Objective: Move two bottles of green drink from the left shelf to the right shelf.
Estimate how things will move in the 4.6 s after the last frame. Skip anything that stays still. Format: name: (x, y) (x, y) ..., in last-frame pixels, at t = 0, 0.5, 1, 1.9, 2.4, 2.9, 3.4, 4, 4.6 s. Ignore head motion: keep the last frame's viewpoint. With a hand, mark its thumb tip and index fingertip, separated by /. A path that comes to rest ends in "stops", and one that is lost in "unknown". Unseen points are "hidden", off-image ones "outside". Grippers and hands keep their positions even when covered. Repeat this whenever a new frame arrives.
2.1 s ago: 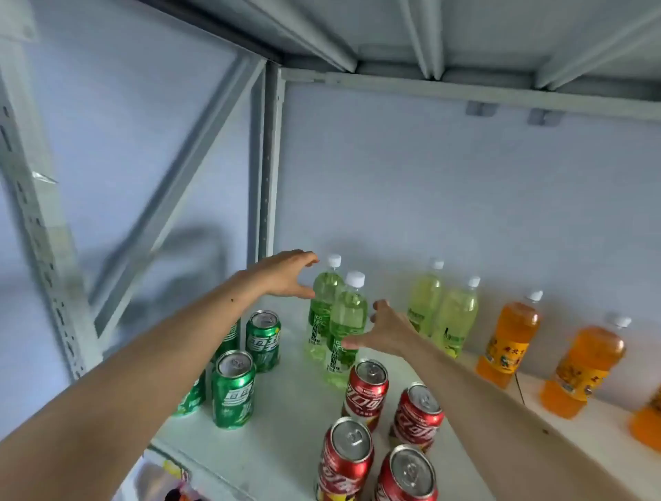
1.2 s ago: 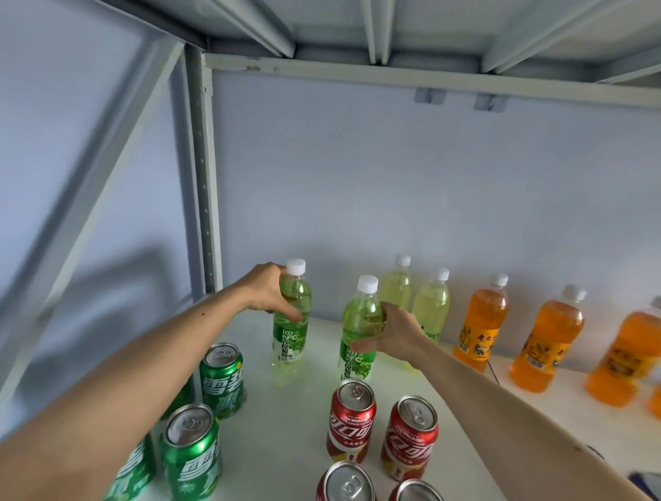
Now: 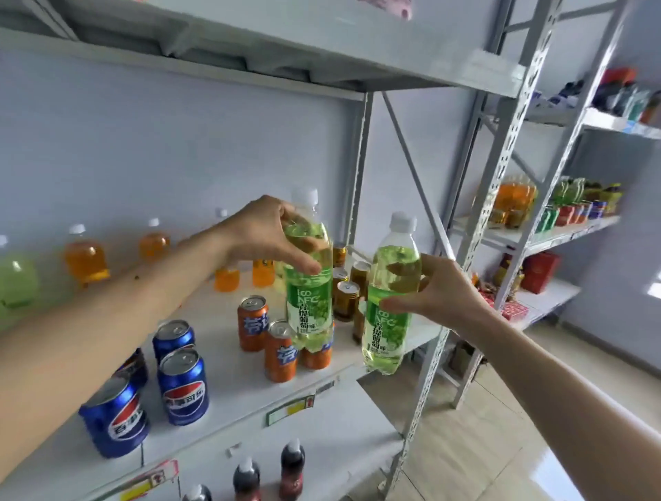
green drink bottle with white cap: (309, 274) (471, 255) (565, 245) (593, 211) (592, 205) (594, 198) (601, 190) (610, 196) (614, 172)
green drink bottle with white cap: (391, 295) (534, 278) (617, 261) (633, 221) (623, 211) (620, 205) (623, 198) (617, 198) (607, 175)
left hand: (321, 276)/(316, 241) (492, 254)/(484, 233) (588, 245)/(580, 229) (614, 209)/(600, 197) (610, 202)/(594, 190) (609, 194)/(590, 183) (615, 187)/(599, 176) (624, 194)/(602, 185) (625, 171)/(608, 163)
right hand: (380, 309)/(390, 276) (527, 286)/(532, 263) (622, 264)/(611, 250) (633, 221)/(631, 213) (627, 209)/(623, 203) (624, 203)/(620, 198) (627, 197)/(623, 193) (624, 197)/(621, 192) (617, 174)/(611, 170)

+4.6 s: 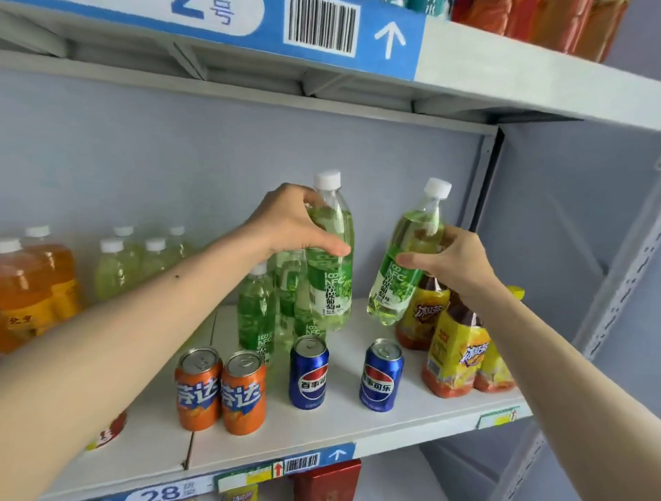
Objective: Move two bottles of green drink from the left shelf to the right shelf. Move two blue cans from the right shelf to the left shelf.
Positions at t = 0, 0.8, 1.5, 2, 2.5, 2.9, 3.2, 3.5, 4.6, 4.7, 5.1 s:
green drink bottle with white cap: (328, 255) (356, 321) (357, 323) (356, 322) (356, 322) (356, 322) (356, 322) (356, 322) hidden hidden hidden
green drink bottle with white cap: (407, 255) (388, 305) (387, 313) (388, 307) (388, 307) (388, 307) (388, 307) (388, 307) hidden hidden hidden
blue Pepsi can: (309, 373) (309, 373) (309, 373) (309, 373) (310, 373) (314, 375) (270, 403) outside hidden hidden hidden
blue Pepsi can: (381, 375) (381, 375) (381, 375) (381, 375) (380, 374) (386, 384) (353, 390) (228, 442) hidden hidden hidden
left hand: (355, 254)/(334, 213) (374, 323)/(352, 285) (370, 323)/(342, 277) (329, 371)/(303, 320) (328, 389)/(304, 348) (333, 395)/(310, 349) (297, 423)/(263, 360) outside/(70, 452) unknown
right hand: (395, 260)/(413, 240) (382, 317)/(393, 300) (381, 320)/(401, 300) (380, 352)/(404, 338) (366, 401)/(384, 363) (373, 415)/(388, 371) (346, 435)/(352, 375) outside/(230, 422) unknown

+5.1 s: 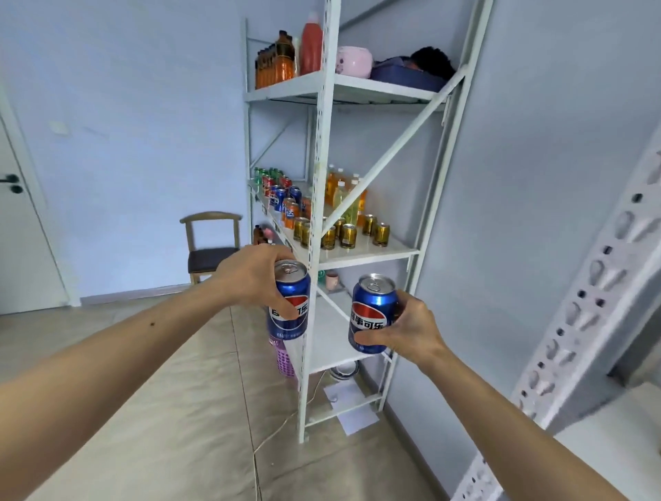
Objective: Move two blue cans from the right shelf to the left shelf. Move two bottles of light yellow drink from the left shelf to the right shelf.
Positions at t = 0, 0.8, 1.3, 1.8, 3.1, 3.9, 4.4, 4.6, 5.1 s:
blue Pepsi can: (288, 301) (233, 212) (221, 186) (241, 168) (307, 176) (310, 193) stops
blue Pepsi can: (373, 313) (277, 220) (252, 191) (271, 173) (319, 184) (318, 199) stops
left hand: (300, 315)/(299, 267) (237, 217)/(237, 200) (224, 188)/(228, 175) (241, 171)/(248, 161) (305, 178)/(315, 172) (306, 195)/(317, 190) (305, 182)/(316, 177) (304, 173)/(312, 168) (311, 172)/(319, 168)
right hand: (356, 340)/(376, 299) (266, 230)/(280, 214) (242, 199)/(255, 188) (262, 180)/(275, 172) (311, 187)/(326, 183) (309, 202)/(325, 199) (312, 181)/(329, 177) (310, 170)/(323, 167) (309, 175)/(322, 175)

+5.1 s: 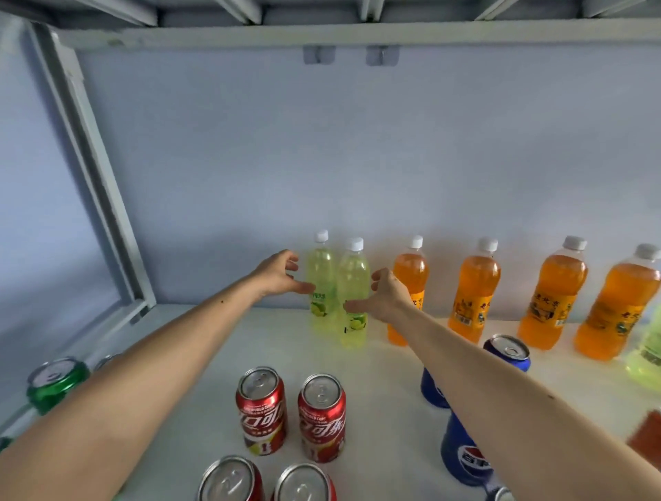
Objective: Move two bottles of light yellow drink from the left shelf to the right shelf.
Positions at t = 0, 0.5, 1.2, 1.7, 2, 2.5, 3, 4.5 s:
light yellow drink bottle: (321, 282) (322, 281) (303, 268) (416, 232) outside outside hidden hidden
light yellow drink bottle: (353, 292) (354, 293) (363, 288) (513, 258) outside hidden hidden hidden
left hand: (316, 289)/(299, 260) (334, 277)/(325, 255) (319, 262)/(305, 239) (443, 224)/(426, 190) outside unknown
right hand: (342, 304)/(373, 278) (332, 313)/(363, 295) (341, 313)/(370, 295) (485, 297)/(511, 275) outside unknown

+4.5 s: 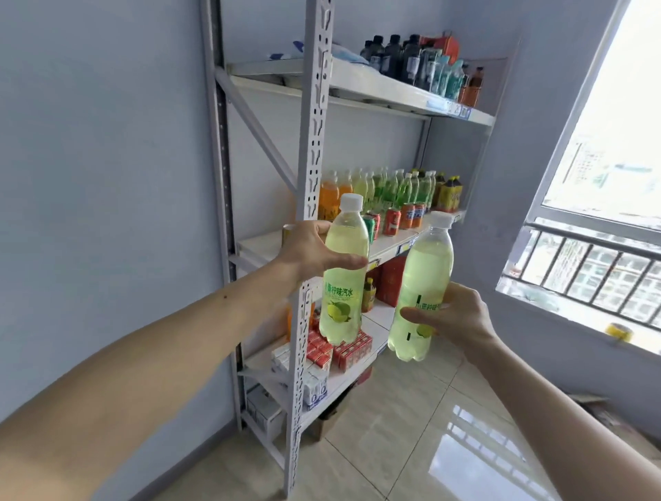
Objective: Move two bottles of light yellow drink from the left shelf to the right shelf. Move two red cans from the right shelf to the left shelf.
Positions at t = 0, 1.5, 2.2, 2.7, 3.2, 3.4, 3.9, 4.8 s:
light yellow drink bottle: (344, 272) (415, 159) (395, 179) (394, 190) stops
light yellow drink bottle: (421, 288) (429, 174) (400, 177) (393, 192) stops
left hand: (364, 265)/(351, 239) (413, 155)/(391, 150) (388, 182)/(364, 173) (386, 195)/(361, 187) (385, 196)/(361, 188) (387, 197)/(362, 188) (390, 195)/(366, 188) (382, 225)/(367, 216)
right hand: (401, 315)/(415, 295) (418, 189)/(421, 182) (388, 190)/(391, 187) (381, 207)/(383, 203) (382, 211)/(383, 204) (383, 211)/(384, 204) (386, 205)/(388, 203) (391, 226)/(389, 218)

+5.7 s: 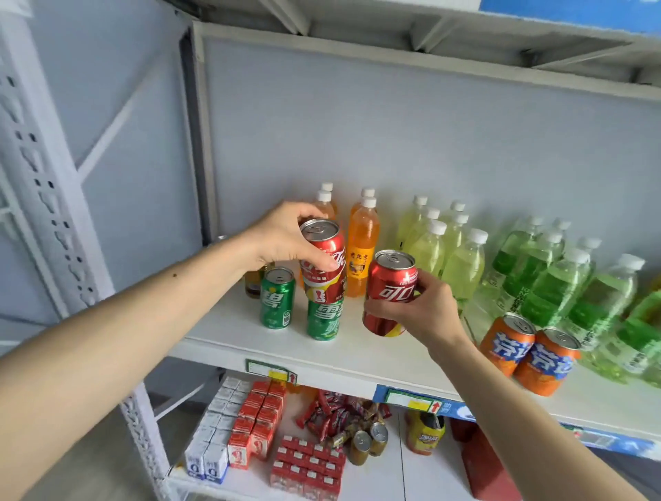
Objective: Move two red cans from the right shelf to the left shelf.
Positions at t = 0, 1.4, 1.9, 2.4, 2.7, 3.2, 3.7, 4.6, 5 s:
red Coca-Cola can: (322, 260) outside outside outside outside outside outside outside outside
red Coca-Cola can: (390, 293) outside outside outside outside outside outside outside outside
left hand: (330, 269)/(330, 230) outside outside outside outside outside outside outside outside
right hand: (368, 310)/(386, 282) outside outside outside outside outside outside outside outside

